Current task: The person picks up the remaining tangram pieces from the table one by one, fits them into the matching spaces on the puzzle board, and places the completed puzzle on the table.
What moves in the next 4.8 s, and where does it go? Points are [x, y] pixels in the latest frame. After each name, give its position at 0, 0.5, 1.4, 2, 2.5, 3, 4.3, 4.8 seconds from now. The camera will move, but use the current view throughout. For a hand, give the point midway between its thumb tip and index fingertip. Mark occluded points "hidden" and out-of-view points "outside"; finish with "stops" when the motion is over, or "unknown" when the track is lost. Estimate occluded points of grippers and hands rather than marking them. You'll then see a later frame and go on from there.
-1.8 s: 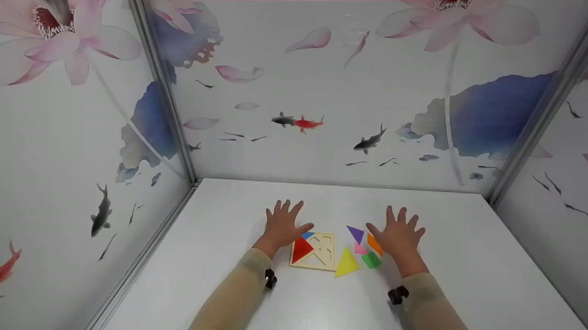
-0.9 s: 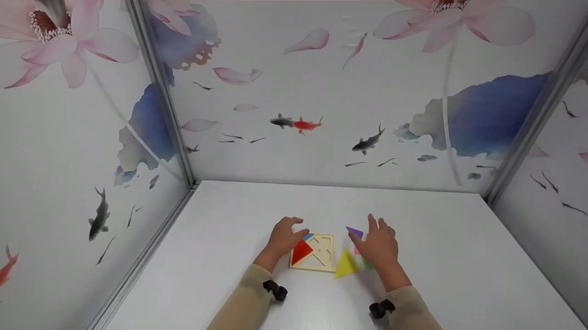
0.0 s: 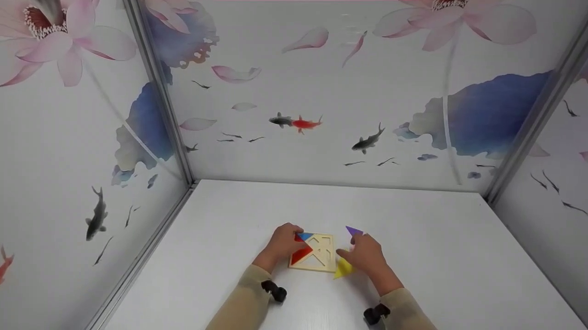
right hand: [348, 248] [346, 254] [346, 259] [347, 262] stops

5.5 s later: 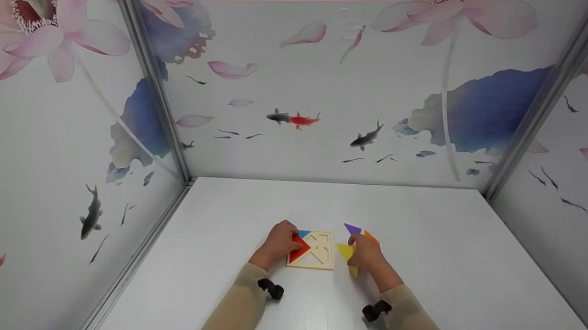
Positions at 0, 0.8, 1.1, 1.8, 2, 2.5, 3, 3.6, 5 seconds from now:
large yellow triangle piece: [349, 257] [349, 254] [351, 251] [349, 247] [348, 244] [345, 243] [341, 244] [334, 246] [326, 250]
right hand: [353, 254] [357, 247] [358, 244] [356, 239] [355, 237] [354, 235] [352, 235] [343, 236] [335, 241]

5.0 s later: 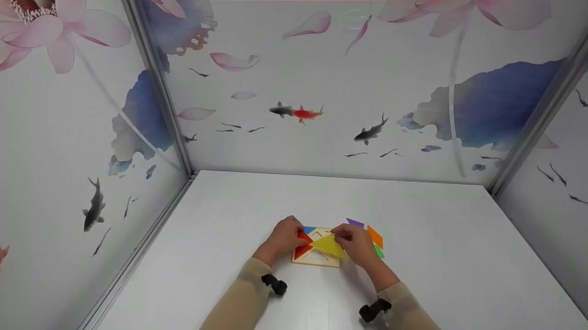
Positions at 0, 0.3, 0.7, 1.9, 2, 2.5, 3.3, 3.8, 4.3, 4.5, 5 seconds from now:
large yellow triangle piece: [328, 245] [325, 246] [325, 247] [321, 251] [321, 251] [319, 251] [317, 253] stops
right hand: [338, 236] [334, 236] [333, 238] [330, 242] [330, 242] [328, 242] [325, 244] stops

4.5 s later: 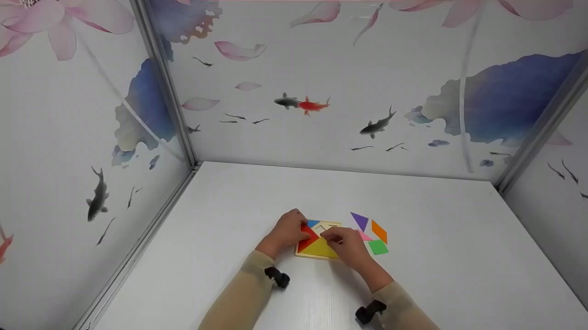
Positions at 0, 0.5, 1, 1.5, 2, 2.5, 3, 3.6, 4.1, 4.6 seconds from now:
right hand: [328, 239] [328, 240] [329, 241] [330, 242] [330, 246] [330, 249] stops

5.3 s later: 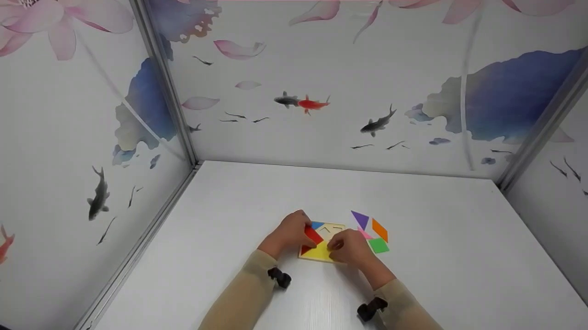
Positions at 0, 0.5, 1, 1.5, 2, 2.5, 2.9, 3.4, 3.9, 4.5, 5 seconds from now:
right hand: [332, 252] [333, 247] [351, 234] [362, 227] [371, 224] [380, 221] [386, 220] [386, 224] stops

